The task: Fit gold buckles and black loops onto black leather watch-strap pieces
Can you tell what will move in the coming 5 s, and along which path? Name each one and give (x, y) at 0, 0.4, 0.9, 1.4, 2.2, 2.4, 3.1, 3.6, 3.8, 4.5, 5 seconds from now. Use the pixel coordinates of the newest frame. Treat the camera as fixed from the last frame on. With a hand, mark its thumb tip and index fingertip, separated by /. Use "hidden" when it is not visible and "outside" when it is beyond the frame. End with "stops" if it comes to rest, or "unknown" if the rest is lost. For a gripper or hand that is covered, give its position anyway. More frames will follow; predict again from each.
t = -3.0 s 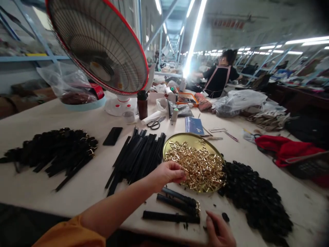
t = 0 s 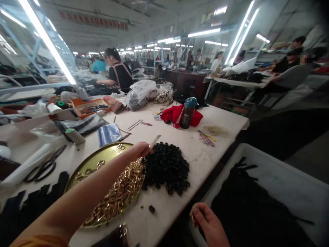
small gold buckle: (192, 217) outside outside (201, 218) (187, 165) (185, 167) (182, 175) (182, 190) (184, 214) outside outside
yellow-handled pliers: (207, 138) (207, 138) (207, 138) (207, 138) (207, 138) (207, 138) (203, 133) (215, 115) (230, 139) outside outside
small knife with pale handle: hidden (183, 226) (185, 231) (152, 140) (142, 138) stops
right hand: (193, 206)/(191, 212) outside outside (204, 220)/(200, 216) (206, 141)/(207, 138) (203, 138)/(205, 137) (203, 134)/(206, 134) (218, 120)/(220, 119) (230, 145)/(230, 144) outside outside

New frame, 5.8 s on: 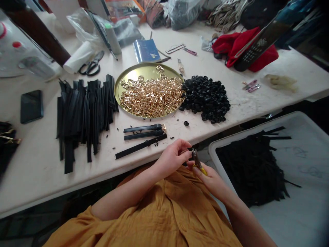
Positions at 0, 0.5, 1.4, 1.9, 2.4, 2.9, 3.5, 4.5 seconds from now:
small gold buckle: (191, 153) (191, 155) (191, 158) (191, 160) (192, 163) (194, 166) (195, 164) (198, 163)
yellow-handled pliers: (197, 163) (197, 165) (196, 171) (196, 173) (197, 175) (201, 182) (202, 181) (213, 170)
left hand: (192, 153)/(191, 149) (192, 156)/(192, 150) (191, 159)/(192, 149) (190, 161)/(193, 151) (191, 162)/(193, 152) (196, 167)/(197, 155) (196, 167)/(196, 155) (197, 164)/(199, 155)
right hand: (192, 167)/(187, 166) (192, 170)/(185, 168) (192, 176)/(186, 181) (192, 177)/(186, 181) (193, 180)/(188, 185) (200, 186)/(198, 197) (199, 186)/(189, 187) (203, 167)/(200, 165)

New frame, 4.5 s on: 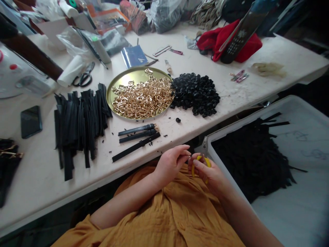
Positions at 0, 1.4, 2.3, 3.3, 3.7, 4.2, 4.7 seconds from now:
yellow-handled pliers: (202, 161) (206, 151) (194, 163) (194, 162) (193, 165) (195, 164) (196, 167)
left hand: (188, 157)/(190, 148) (189, 162)/(191, 159) (187, 155)/(183, 158) (187, 157)/(184, 161) (188, 157)/(185, 161) (187, 156)/(185, 161) (188, 156)/(188, 162)
right hand: (194, 160)/(193, 159) (192, 156)/(194, 154) (190, 166)/(185, 161) (190, 166)/(186, 163) (189, 167)/(189, 177) (190, 167)/(186, 168) (190, 169)/(191, 178)

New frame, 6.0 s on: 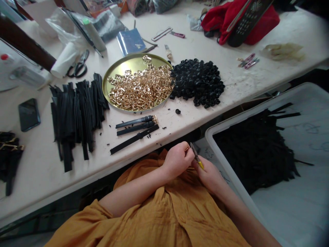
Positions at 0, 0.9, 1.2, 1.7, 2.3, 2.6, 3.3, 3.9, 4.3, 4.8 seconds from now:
left hand: (190, 150)/(189, 156) (193, 149)/(193, 154) (192, 149)/(193, 154) (191, 150)/(192, 156) (192, 151)/(192, 158) (193, 152)/(191, 158) (193, 149)/(194, 156) (198, 150)/(195, 156) (196, 151)/(196, 155) (190, 147)/(192, 147)
right hand: (191, 160)/(189, 163) (195, 163)/(194, 171) (194, 162)/(190, 165) (196, 163)/(193, 165) (195, 165)/(195, 172) (195, 166)/(197, 175) (195, 162)/(192, 165) (200, 165)/(196, 173) (198, 164)/(194, 171) (193, 163)/(190, 169)

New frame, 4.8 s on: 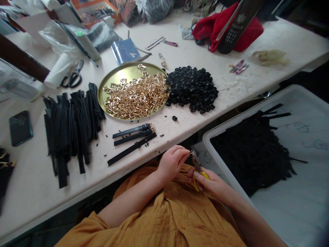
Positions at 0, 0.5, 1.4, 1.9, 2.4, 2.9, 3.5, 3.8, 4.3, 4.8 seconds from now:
small gold buckle: hidden hidden (185, 156) (182, 151) (179, 146) (183, 137) (164, 147) (163, 154) (157, 151) (161, 152)
yellow-handled pliers: (198, 169) (197, 170) (199, 165) (219, 138) (236, 81) (225, 80) stops
left hand: (188, 156)/(191, 155) (186, 158)/(190, 156) (187, 152)/(186, 152) (183, 142)/(180, 149) (182, 135)/(182, 141) (182, 137)/(183, 137) (167, 155)/(167, 140) (164, 157)/(164, 145) (155, 155)/(157, 150) (159, 154)/(161, 151)
right hand: (193, 172)/(190, 178) (192, 173)/(189, 179) (194, 163)/(191, 168) (211, 140)/(208, 137) (228, 83)/(230, 86) (189, 126)/(188, 125) (163, 154)/(166, 154) (162, 152)/(167, 158) (160, 152)/(162, 154) (162, 155)/(164, 156)

